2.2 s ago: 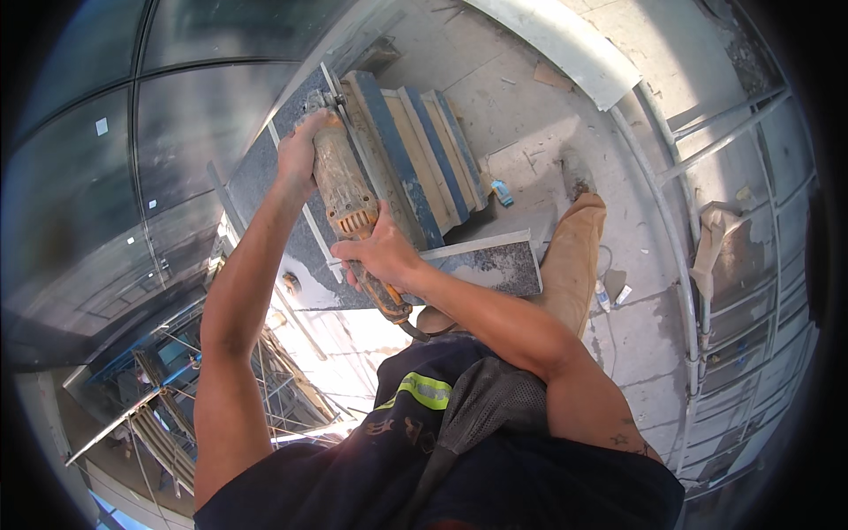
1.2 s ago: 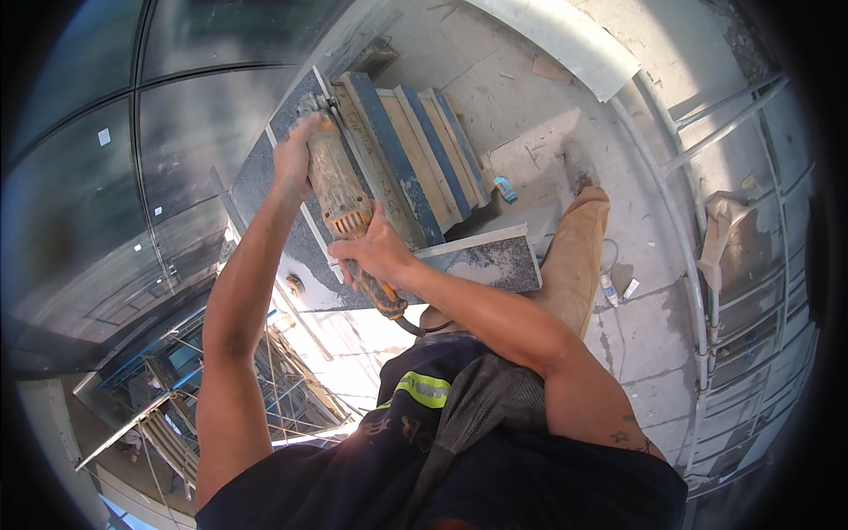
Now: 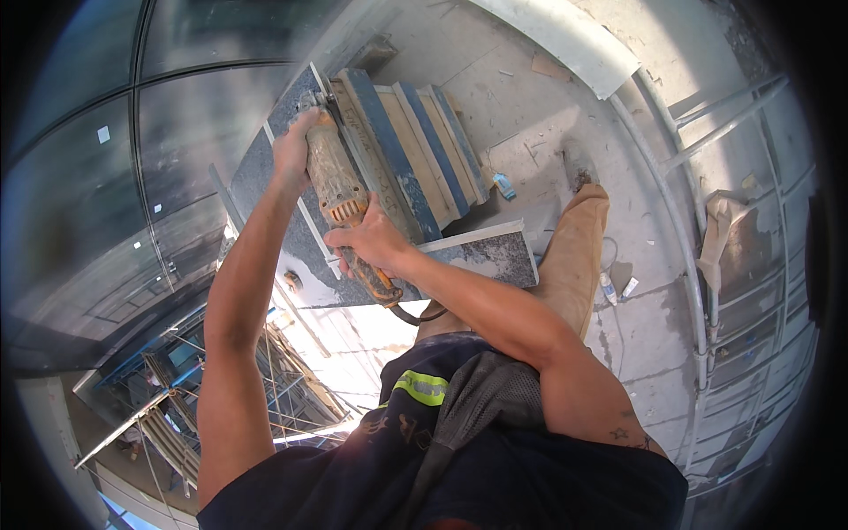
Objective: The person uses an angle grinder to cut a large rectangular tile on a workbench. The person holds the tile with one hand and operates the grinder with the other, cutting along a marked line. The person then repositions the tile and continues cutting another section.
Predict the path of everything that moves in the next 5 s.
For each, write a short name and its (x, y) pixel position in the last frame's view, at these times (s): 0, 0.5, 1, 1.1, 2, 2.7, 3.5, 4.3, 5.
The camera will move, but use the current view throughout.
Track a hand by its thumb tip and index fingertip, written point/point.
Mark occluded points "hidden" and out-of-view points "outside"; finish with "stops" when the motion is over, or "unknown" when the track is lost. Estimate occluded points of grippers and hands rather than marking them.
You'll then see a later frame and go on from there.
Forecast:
orange and gray angle grinder: (339, 185) (336, 180) (339, 195) (339, 195) (340, 190) (344, 198) (344, 194) (346, 199) (352, 211)
left hand: (314, 111)/(318, 123) (311, 105)/(316, 117) (315, 115)/(320, 125) (315, 115)/(320, 125) (314, 112)/(317, 124) (317, 119)/(322, 129) (312, 116)/(320, 126) (318, 122)/(319, 132) (320, 131)/(325, 140)
right hand: (327, 238)/(351, 207) (324, 233)/(350, 198) (328, 250)/(352, 215) (328, 249)/(352, 215) (330, 242)/(353, 207) (333, 253)/(357, 215) (333, 247)/(358, 209) (337, 254)/(358, 218) (345, 267)/(364, 232)

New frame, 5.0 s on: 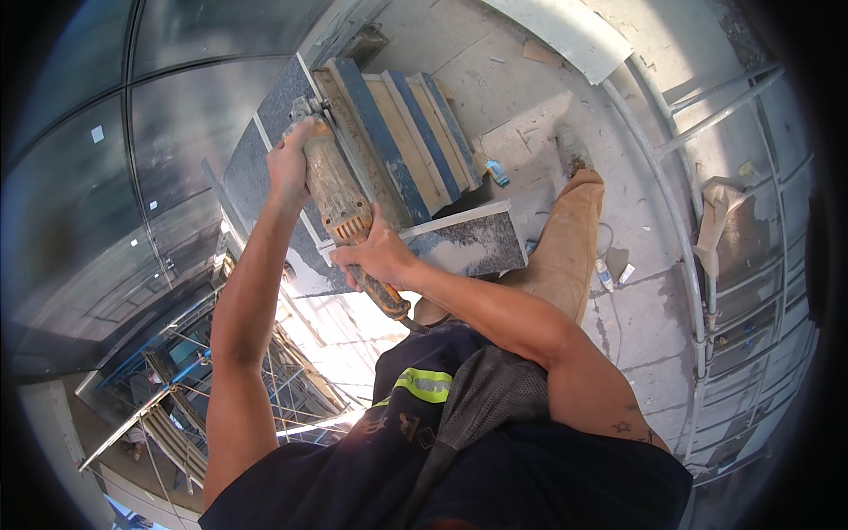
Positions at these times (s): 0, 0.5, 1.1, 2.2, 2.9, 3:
orange and gray angle grinder: (341, 199) (338, 194) (304, 170) (663, 152) (677, 181) (678, 181)
large dark gray rectangular tile: (278, 103) (278, 103) (278, 103) (314, 170) (305, 178) (307, 177)
left hand: (307, 121)/(313, 130) (302, 116)/(311, 127) (239, 69)/(276, 68) (436, 240)/(419, 238) (437, 252)/(414, 256) (438, 252)/(415, 256)
right hand: (333, 255)/(353, 219) (328, 249)/(349, 214) (317, 245)/(346, 175) (650, 162)/(650, 164) (669, 189)/(667, 192) (670, 187)/(668, 191)

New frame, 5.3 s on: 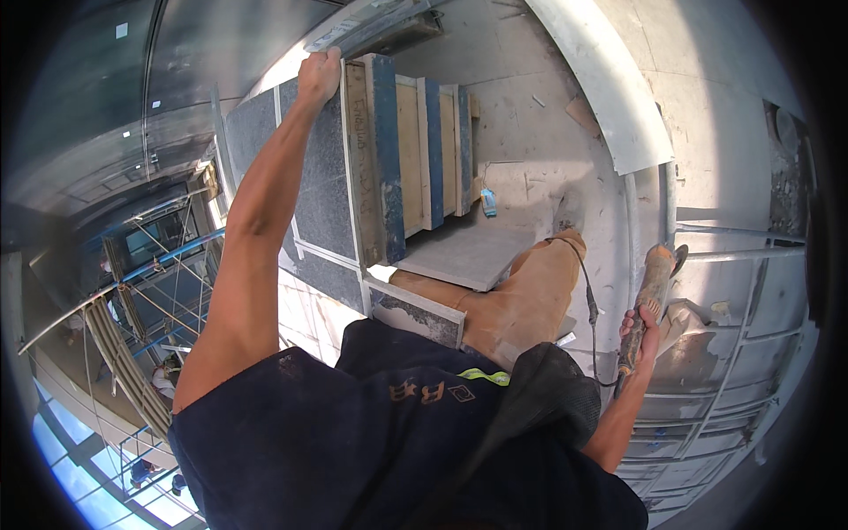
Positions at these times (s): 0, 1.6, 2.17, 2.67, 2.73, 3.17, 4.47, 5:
orange and gray angle grinder: (651, 302) (654, 298) (587, 289) (366, 245) (356, 242) (329, 212) (330, 182) (329, 181)
large dark gray rectangular tile: (325, 179) (336, 179) (312, 91) stops
left hand: (336, 50)/(333, 69) (348, 40)/(347, 51) (344, 73)/(341, 65) (326, 152)/(375, 150) (316, 153)/(361, 152) (310, 113)/(337, 119) (333, 92)/(347, 102) (331, 91)/(346, 102)
right hand: (643, 308)/(639, 309) (640, 313)/(637, 313) (546, 318)/(566, 299) (349, 301)/(383, 245) (337, 297)/(372, 241) (309, 266)/(346, 224) (303, 230)/(340, 200) (304, 231)/(343, 200)

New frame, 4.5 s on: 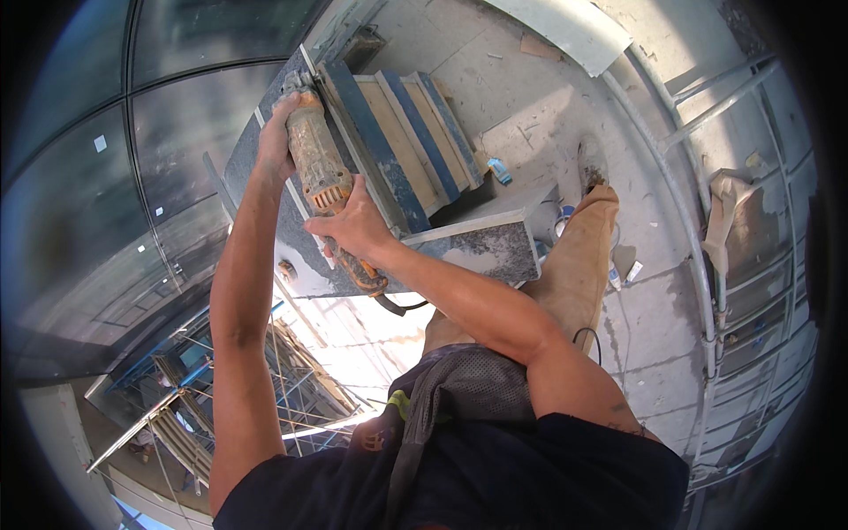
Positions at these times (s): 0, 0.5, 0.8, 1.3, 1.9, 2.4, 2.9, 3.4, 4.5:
right hand: (310, 224)/(339, 188) (311, 225)/(343, 188) (314, 232)/(351, 192) (322, 236)/(350, 194) (321, 230)/(349, 190) (317, 228)/(349, 186) (320, 232)/(348, 193) (324, 245)/(349, 205) (322, 242)/(348, 204)

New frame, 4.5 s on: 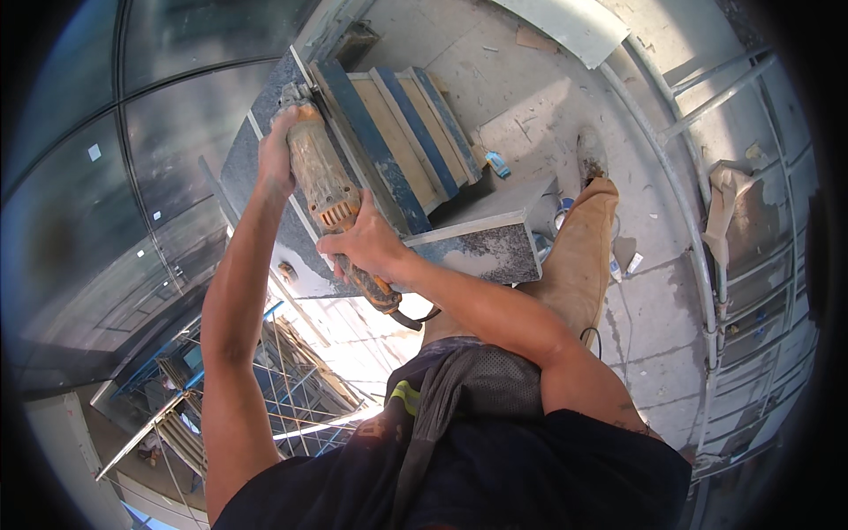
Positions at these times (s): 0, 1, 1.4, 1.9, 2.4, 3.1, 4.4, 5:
orange and gray angle grinder: (329, 187) (327, 185) (332, 196) (333, 194) (340, 199) (337, 193) (342, 200) (334, 189)
right hand: (321, 246)/(346, 205) (319, 244)/(343, 205) (326, 258)/(349, 217) (325, 255)/(348, 214) (335, 259)/(356, 217) (331, 250)/(352, 211) (338, 264)/(356, 219) (331, 257)/(351, 210)

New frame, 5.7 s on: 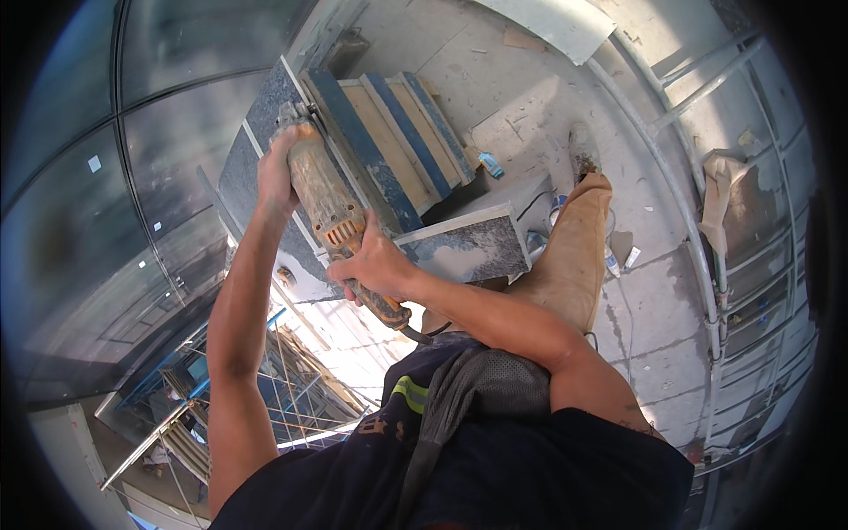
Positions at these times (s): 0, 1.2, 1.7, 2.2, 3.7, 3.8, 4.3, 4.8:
orange and gray angle grinder: (331, 205) (336, 208) (328, 187) (317, 176) (325, 192) (324, 191) (330, 204) (332, 203)
left hand: (291, 130)/(307, 137) (291, 130)/(307, 137) (287, 115)/(299, 122) (276, 105)/(294, 112) (285, 119)/(300, 124) (286, 118)/(301, 123) (286, 128)/(307, 133) (287, 127)/(307, 132)
right hand: (330, 272)/(350, 226) (338, 272)/(355, 225) (324, 250)/(343, 206) (316, 239)/(339, 192) (319, 255)/(344, 213) (318, 253)/(343, 210) (327, 266)/(349, 224) (325, 268)/(349, 223)

